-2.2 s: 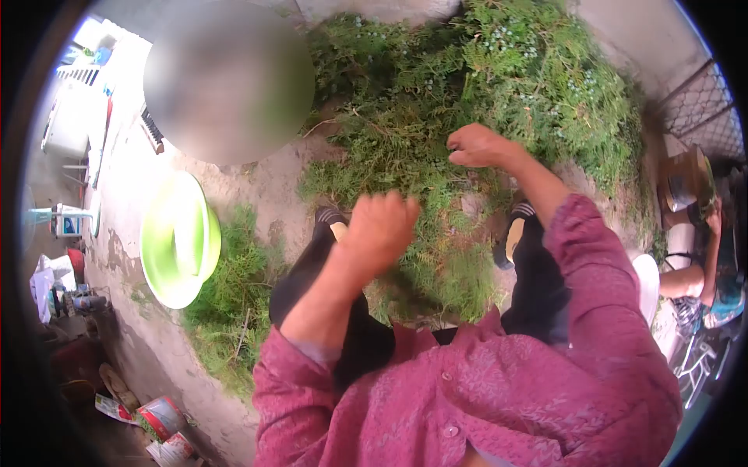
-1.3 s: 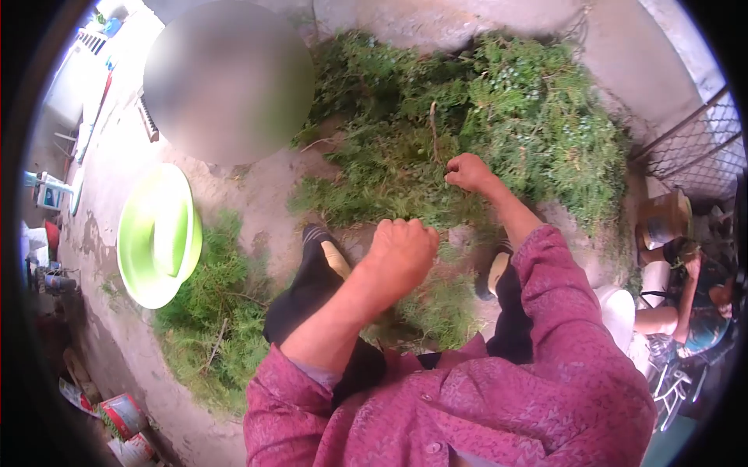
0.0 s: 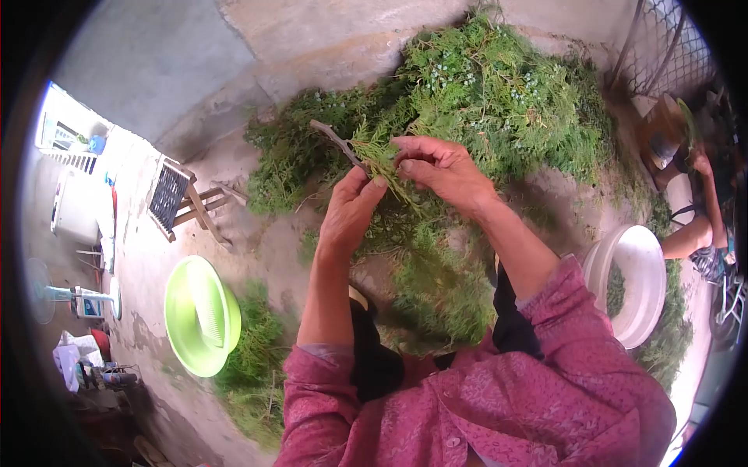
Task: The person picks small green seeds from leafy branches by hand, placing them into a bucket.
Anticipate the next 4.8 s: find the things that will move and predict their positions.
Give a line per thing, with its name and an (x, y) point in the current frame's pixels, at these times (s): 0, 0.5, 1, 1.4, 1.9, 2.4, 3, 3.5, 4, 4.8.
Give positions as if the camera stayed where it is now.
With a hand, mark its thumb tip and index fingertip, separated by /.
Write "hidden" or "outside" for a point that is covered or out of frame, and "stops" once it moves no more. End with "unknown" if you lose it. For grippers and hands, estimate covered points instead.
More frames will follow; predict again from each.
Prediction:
leafy cypress branch: (392, 181) (403, 189) (406, 194) (382, 196) (375, 200) (384, 196) (388, 193) (373, 194) (371, 200) (384, 192)
left hand: (383, 179)/(389, 162) (395, 181)/(399, 160) (388, 183)/(394, 169) (351, 167)/(357, 158) (351, 171)/(364, 162) (367, 172)/(366, 163) (377, 173)/(377, 170) (345, 163)/(345, 164) (351, 167)/(350, 164) (366, 171)/(369, 167)
right hand: (406, 166)/(396, 143) (409, 180)/(406, 175) (432, 161)/(437, 154) (416, 192)/(405, 168) (401, 195)/(387, 185) (402, 184)/(388, 188) (399, 195)/(402, 189) (421, 175)/(415, 176) (385, 197)/(386, 194) (383, 198)/(385, 194)

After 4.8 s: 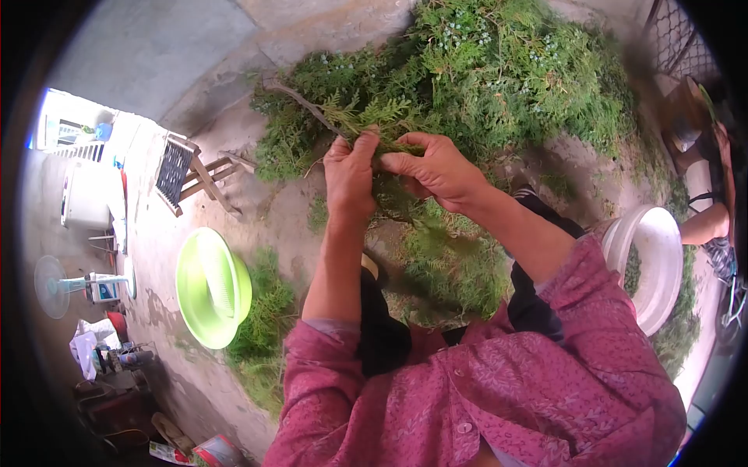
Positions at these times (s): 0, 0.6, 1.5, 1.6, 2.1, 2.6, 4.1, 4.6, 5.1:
leafy cypress branch: (386, 152) (371, 171) (359, 168) (350, 166) (337, 196) (325, 206) (342, 176) (345, 170) (334, 194)
left hand: (368, 130)/(372, 126) (337, 129)/(340, 134) (301, 128)/(318, 135) (283, 129)/(298, 136) (256, 139)/(272, 144) (264, 140)/(281, 145) (277, 142)/(292, 138) (278, 145)/(288, 148) (277, 144)/(300, 140)
right hand: (387, 160)/(390, 155) (406, 165)/(399, 162) (424, 162)/(422, 159) (492, 129)/(491, 125) (639, 247)/(649, 230) (347, 201)/(341, 181) (384, 225)/(375, 213) (459, 166)/(452, 169) (359, 238)/(363, 226)

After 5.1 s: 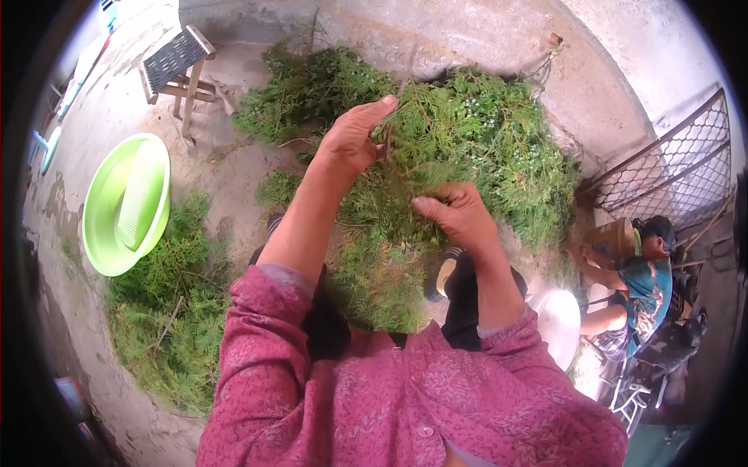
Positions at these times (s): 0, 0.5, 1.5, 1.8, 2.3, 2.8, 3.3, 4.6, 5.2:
leafy cypress branch: (407, 163) (413, 182) (417, 172) (416, 171) (422, 175) (428, 171) (419, 176) (415, 165) (412, 170)
left hand: (391, 99)/(392, 109) (429, 147)/(423, 157) (412, 128)/(413, 130) (414, 133)/(415, 138) (412, 134)/(416, 142) (421, 136)/(419, 142) (419, 142)/(416, 148) (403, 125)/(401, 131) (410, 133)/(402, 139)
right hand: (415, 205)/(413, 199) (424, 185)/(419, 178) (438, 208)/(455, 186) (429, 202)/(445, 184) (417, 217)/(437, 190) (458, 189)/(451, 189) (455, 196)/(443, 205) (455, 183)/(444, 191) (427, 203)/(426, 207)

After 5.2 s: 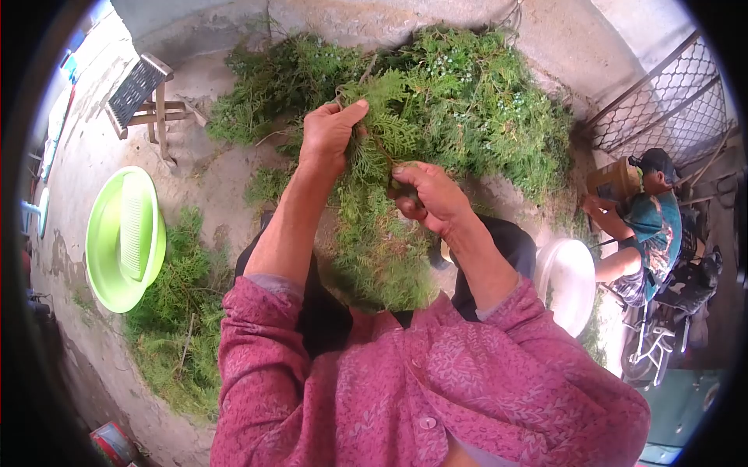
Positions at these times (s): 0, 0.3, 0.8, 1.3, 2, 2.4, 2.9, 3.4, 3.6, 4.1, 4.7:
leafy cypress branch: (376, 140) (366, 134) (379, 135) (377, 137) (361, 126) (374, 131) (374, 136) (368, 126) (368, 129) (372, 121) (367, 83)
left hand: (366, 101)/(360, 110) (349, 93)/(345, 102) (361, 99)/(358, 107) (355, 99)/(352, 104) (344, 88)/(346, 95) (354, 97)/(359, 103) (355, 101)/(362, 108) (350, 89)/(358, 97) (348, 93)/(357, 98) (350, 92)/(357, 98) (325, 72)/(339, 83)
right hand: (399, 172)/(399, 176) (418, 210)/(405, 212) (425, 151)/(420, 159) (433, 182)/(423, 181) (406, 199)/(389, 195) (396, 157)/(392, 162) (395, 164)/(388, 170) (400, 167)/(394, 169) (371, 163)/(371, 168) (409, 173)/(404, 178) (567, 279)/(573, 276)

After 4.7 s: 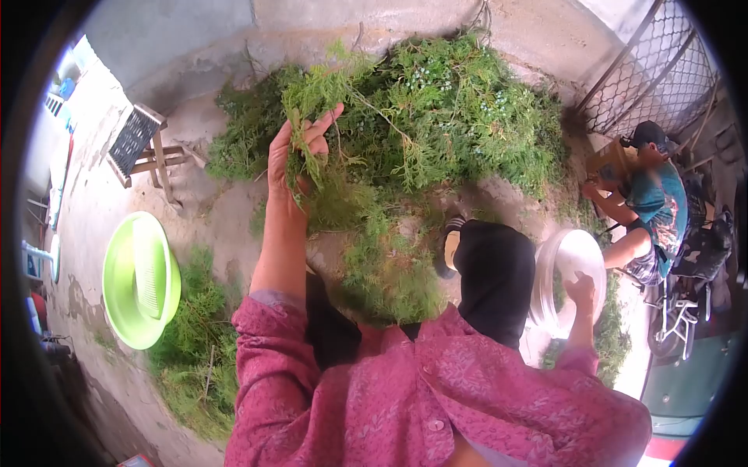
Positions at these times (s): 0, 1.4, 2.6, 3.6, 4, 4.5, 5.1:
leafy cypress branch: (333, 117) (411, 99) (391, 134) (362, 139) (340, 137) (356, 137) (369, 136)
left hand: (293, 113)/(307, 121) (329, 99)/(339, 104) (394, 127)/(402, 138) (327, 112)/(334, 119) (303, 109)/(319, 118) (320, 108)/(336, 116) (356, 109)/(371, 115)
right hand: (572, 270)/(578, 266) (429, 135)/(423, 136) (408, 142)/(410, 127) (422, 140)/(408, 143) (402, 159)/(398, 158) (382, 184)/(375, 173) (386, 175)/(385, 170)

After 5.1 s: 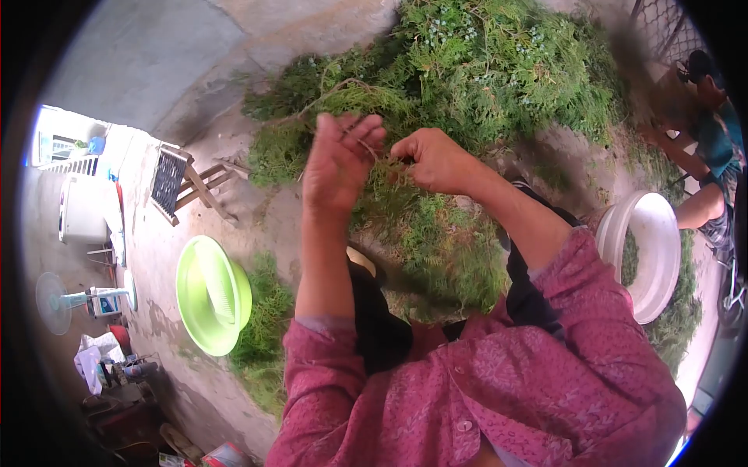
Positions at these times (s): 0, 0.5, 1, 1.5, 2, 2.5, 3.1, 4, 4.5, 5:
leafy cypress branch: (362, 140) (358, 137) (359, 133) (377, 144) (382, 147) (352, 138) (376, 140) (380, 141) (358, 130) (356, 135)
left hand: (332, 117)/(355, 116) (339, 130)/(357, 127) (330, 127)/(348, 122) (376, 142)/(374, 135) (384, 152)/(381, 148) (348, 150)/(344, 146) (369, 161)/(362, 155) (383, 162)/(379, 156) (344, 145)/(344, 143) (348, 143)/(343, 142)
right hand: (397, 178)/(397, 171) (408, 123)/(403, 125) (399, 149)/(402, 148) (406, 137)/(411, 143) (409, 139)/(409, 146) (448, 104)/(438, 107) (411, 136)/(403, 136) (410, 146)/(406, 138) (429, 115)/(425, 115) (391, 165)/(393, 170)

